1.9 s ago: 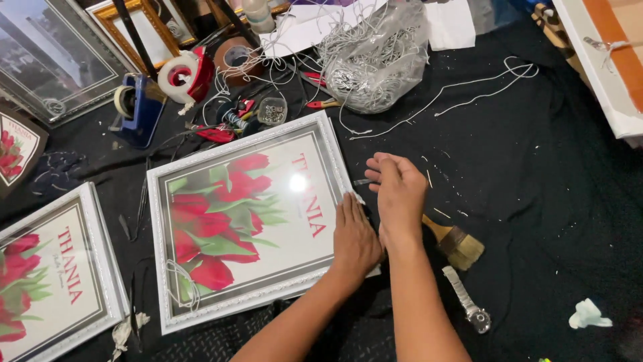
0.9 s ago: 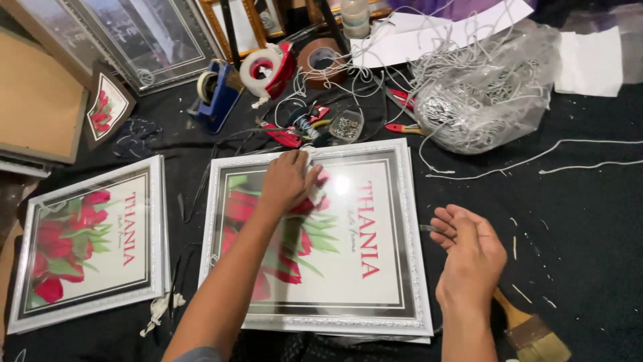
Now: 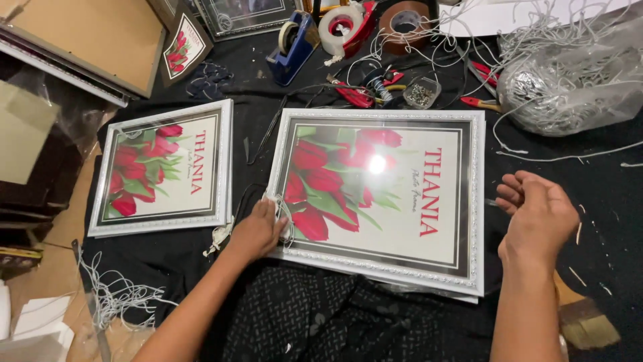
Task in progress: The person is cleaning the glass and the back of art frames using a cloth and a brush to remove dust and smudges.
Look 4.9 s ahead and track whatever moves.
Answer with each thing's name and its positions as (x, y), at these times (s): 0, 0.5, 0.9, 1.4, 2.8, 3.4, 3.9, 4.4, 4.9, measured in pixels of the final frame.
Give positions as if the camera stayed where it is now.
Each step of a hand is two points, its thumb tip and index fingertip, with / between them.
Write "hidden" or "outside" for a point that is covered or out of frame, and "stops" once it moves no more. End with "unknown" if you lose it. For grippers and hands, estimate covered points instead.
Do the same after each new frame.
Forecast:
small white wiping cloth: (275, 204) (327, 264) (408, 272) (403, 262) (311, 200) (450, 178) (388, 139) (462, 117) (292, 113)
left hand: (285, 219)/(272, 201) (391, 289)/(356, 259) (439, 321)/(439, 281) (399, 270)/(404, 267) (352, 220)/(325, 201) (489, 219)/(463, 186) (423, 156)/(385, 139) (492, 143)/(475, 117) (316, 131)/(298, 114)
right hand: (528, 183)/(520, 175) (574, 205)/(565, 192) (569, 204)/(557, 191) (558, 199)/(545, 187) (518, 191)/(508, 182) (527, 187)/(515, 179) (546, 183)/(535, 175) (548, 188)/(538, 180) (538, 189)/(528, 183)

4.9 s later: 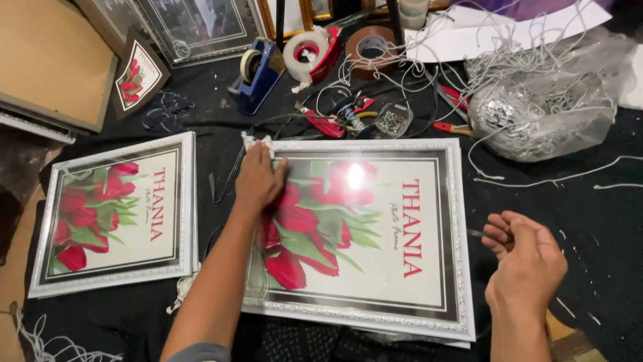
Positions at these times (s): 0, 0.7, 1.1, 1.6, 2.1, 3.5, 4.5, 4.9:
small white wiping cloth: (257, 144) (292, 282) (451, 269) (442, 139) (381, 279) (416, 158) (303, 283) (348, 285)
left hand: (284, 162)/(264, 144) (343, 320)/(306, 281) (491, 333)/(466, 280) (483, 160)/(442, 135) (418, 333)/(388, 284) (461, 199)/(433, 164) (351, 327)/(318, 282) (374, 340)/(360, 291)
right hand: (517, 222)/(506, 215) (551, 246)/(541, 236) (577, 252)/(560, 239) (542, 219)/(531, 209) (537, 226)/(529, 214) (527, 225)/(515, 215) (497, 237)/(488, 229) (455, 252)/(446, 245)

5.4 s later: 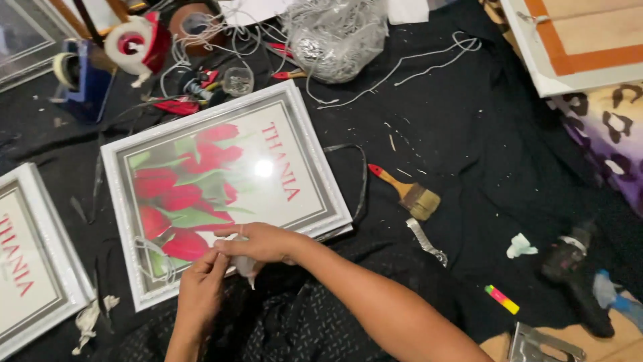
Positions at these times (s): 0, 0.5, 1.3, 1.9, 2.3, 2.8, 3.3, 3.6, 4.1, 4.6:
white picture frame with tulip print: (223, 191) (217, 194) (223, 195) (181, 235) (218, 187) (218, 185) (226, 184) (235, 182) (199, 183) (195, 187)
small white wiping cloth: (237, 257) hidden hidden hidden hidden hidden hidden hidden (322, 191) (168, 260)
left hand: (226, 252)/(238, 249) (142, 244)/(106, 254) (114, 209)/(133, 225) outside/(11, 283) (72, 233)/(110, 226) (103, 224)/(129, 222) (119, 217)/(140, 223) (126, 219)/(132, 214) (128, 225)/(101, 222) (127, 228)/(113, 223)
right hand: (217, 245)/(213, 237) (291, 155)/(314, 142) (297, 146)/(335, 151) (351, 90)/(338, 111) (340, 148)/(338, 119) (318, 142)/(323, 129) (324, 150)/(326, 133) (336, 149)/(336, 129) (307, 202)/(311, 197) (151, 306)/(157, 269)

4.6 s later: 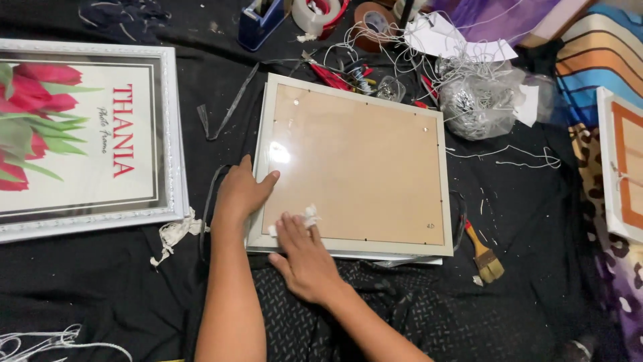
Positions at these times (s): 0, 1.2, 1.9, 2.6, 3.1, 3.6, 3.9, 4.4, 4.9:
small white wiping cloth: (299, 219) (421, 221) (329, 209) (419, 226) (307, 211) (441, 204) (285, 189) (447, 191) (292, 162)
left hand: (276, 171)/(245, 156) (283, 163)/(247, 151) (282, 161)/(248, 152) (286, 156)/(250, 150) (287, 156)/(254, 147) (288, 155)/(256, 147) (283, 154)/(253, 147) (281, 152)/(255, 149) (278, 152)/(255, 150)
right hand: (272, 255)/(278, 221) (394, 233)/(410, 219) (317, 257)/(328, 227) (431, 224)/(432, 217) (283, 244)/(294, 214) (427, 213)/(438, 203) (266, 222)/(280, 191) (431, 202)/(449, 193) (275, 192)/(291, 163)

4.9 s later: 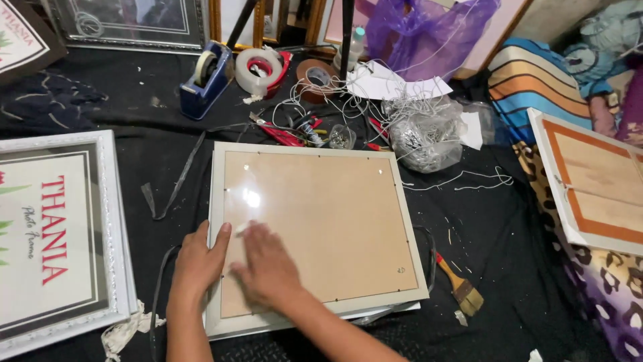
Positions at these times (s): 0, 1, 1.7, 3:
white picture frame with tulip print: (315, 231) (313, 226) (312, 229) (309, 219)
small white wiping cloth: (247, 228) (353, 179) (288, 170) hidden
left hand: (226, 225)/(206, 222) (229, 222)/(204, 220) (220, 214)/(203, 220) (196, 205)/(189, 217)
right hand: (231, 264)/(247, 228) (342, 199)/(354, 180) (279, 201)/(285, 173) (216, 314)/(209, 278)

